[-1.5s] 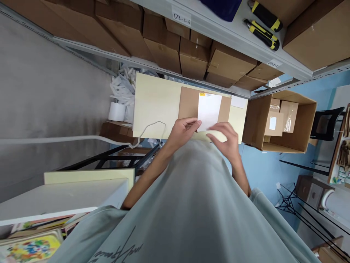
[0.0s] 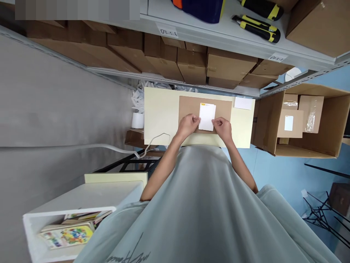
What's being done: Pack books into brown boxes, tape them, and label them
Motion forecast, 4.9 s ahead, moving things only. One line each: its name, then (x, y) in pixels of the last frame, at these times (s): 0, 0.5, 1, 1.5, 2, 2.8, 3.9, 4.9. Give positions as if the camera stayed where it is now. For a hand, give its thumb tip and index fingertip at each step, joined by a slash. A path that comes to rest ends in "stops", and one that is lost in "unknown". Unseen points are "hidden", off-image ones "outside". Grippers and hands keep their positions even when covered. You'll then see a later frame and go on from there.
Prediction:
white shipping label: (207, 117) (206, 116) (207, 115) (207, 115) (207, 116) (207, 116) (206, 116) (280, 180)
flat brown cardboard box: (205, 115) (205, 115) (205, 115) (205, 115) (205, 115) (205, 115) (203, 115) (265, 166)
left hand: (199, 119)/(199, 122) (199, 118)/(200, 121) (200, 118)/(201, 121) (205, 120)/(202, 107) (203, 122)/(200, 107) (202, 123)/(201, 105) (184, 127)/(180, 121) (242, 168)/(241, 155)
right hand: (213, 120)/(214, 123) (213, 118)/(212, 122) (213, 117)/(212, 121) (206, 119)/(210, 109) stops

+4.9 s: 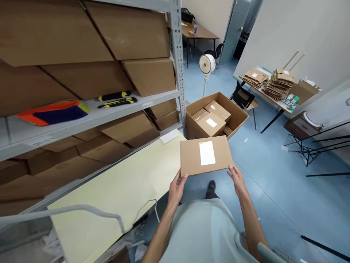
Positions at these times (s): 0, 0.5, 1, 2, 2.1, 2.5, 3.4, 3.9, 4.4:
white shipping label: (207, 153) (243, 130) (232, 107) (216, 95) (217, 94) (215, 93) (218, 94) stops
flat brown cardboard box: (206, 155) (240, 133) (231, 109) (216, 97) (216, 97) (214, 96) (215, 100) stops
left hand: (186, 173)/(184, 166) (226, 143)/(220, 140) (222, 120)/(216, 120) unknown
right hand: (230, 165)/(227, 161) (261, 142)/(256, 140) (249, 112)/(246, 112) (225, 98)/(224, 98) (225, 99)/(224, 98) (224, 98)/(223, 97) (209, 107)/(208, 109) (194, 186)/(191, 188) outside

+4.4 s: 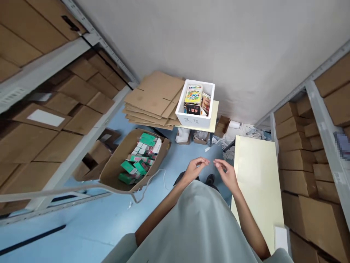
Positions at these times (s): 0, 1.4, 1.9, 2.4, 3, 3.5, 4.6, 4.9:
yellow cartoon picture book: (194, 95) (192, 99) (195, 93) (213, 112) (250, 157) (274, 196) (283, 165) (283, 164)
left hand: (207, 162)/(206, 167) (179, 95)/(181, 101) (181, 95)/(184, 100) (204, 105)/(207, 111) (248, 147)/(245, 149) (282, 181)/(277, 178) (282, 147)/(280, 148) (281, 147)/(280, 148)
right hand: (216, 164)/(213, 161) (193, 99)/(196, 103) (195, 90)/(198, 96) (211, 114)/(213, 120) (261, 172)/(255, 171) (285, 205)/(276, 199) (285, 165)/(277, 170) (286, 164)/(279, 168)

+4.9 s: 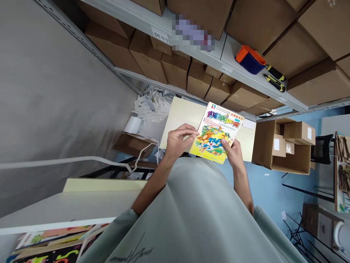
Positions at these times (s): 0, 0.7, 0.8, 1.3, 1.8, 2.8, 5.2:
yellow cartoon picture book: (217, 133) (220, 142) (220, 143) (218, 143) (215, 152) (214, 146) (213, 130)
left hand: (198, 135)/(199, 136) (202, 144)/(202, 145) (203, 145)/(203, 146) (199, 142)/(198, 142) (199, 146)/(198, 147) (203, 144)/(201, 141) (207, 145)/(211, 139)
right hand: (222, 140)/(219, 137) (225, 148)/(221, 144) (225, 149)/(221, 144) (222, 151)/(219, 146) (220, 153)/(218, 148) (229, 151)/(223, 154) (202, 134)/(200, 134)

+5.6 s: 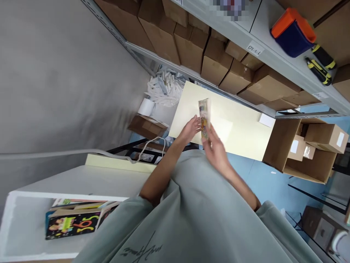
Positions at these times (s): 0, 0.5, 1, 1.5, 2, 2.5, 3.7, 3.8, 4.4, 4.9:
yellow cartoon picture book: (205, 120) (193, 118) (193, 100) (194, 100) (194, 100) (194, 100) (193, 100) (193, 101) (195, 99) (221, 100)
translucent foam wrapping sheet: (207, 128) (207, 128) (207, 128) (206, 127) (218, 133) (231, 135) (224, 130) stops
left hand: (200, 116)/(204, 120) (192, 117)/(193, 118) (185, 100)/(183, 95) (172, 120)/(172, 120) (173, 127)/(174, 127) (205, 131)/(206, 132) (185, 107)/(184, 103) (183, 104)/(182, 100) (187, 96)/(188, 96) (215, 102)/(212, 101)
right hand: (202, 139)/(203, 125) (191, 135)/(190, 124) (201, 110)/(198, 106) (226, 136)/(229, 137) (236, 141)/(235, 143) (257, 146)/(256, 147) (195, 121)/(194, 113) (194, 122)/(194, 114) (193, 123)/(194, 115) (229, 123)/(224, 119)

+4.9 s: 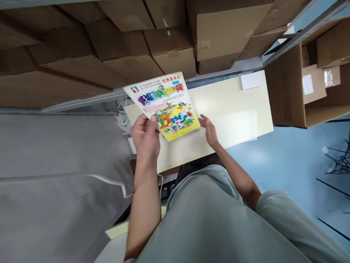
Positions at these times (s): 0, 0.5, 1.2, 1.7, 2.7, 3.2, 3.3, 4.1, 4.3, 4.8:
yellow cartoon picture book: (165, 105) (238, 128) (241, 124) (241, 124) (218, 130) (220, 128) (222, 126) stops
translucent foam wrapping sheet: (203, 135) (203, 135) (203, 135) (197, 135) (186, 141) (186, 142) (187, 141) (186, 140) (185, 140) (181, 146)
left hand: (156, 117)/(157, 113) (231, 132)/(228, 132) (232, 128)/(231, 127) (236, 138)/(238, 129) (206, 132)/(205, 133) (208, 133)/(209, 130) (211, 132)/(211, 128) (209, 132)/(213, 128) (210, 133)/(213, 128) (212, 113)/(214, 114)
right hand: (205, 120)/(198, 115) (249, 132)/(247, 130) (253, 130)/(251, 128) (253, 128)/(253, 130) (227, 130)/(229, 129) (229, 125)/(230, 125) (231, 123)/(232, 123) (217, 134)/(218, 121) (217, 136)/(214, 123) (225, 115)/(225, 101)

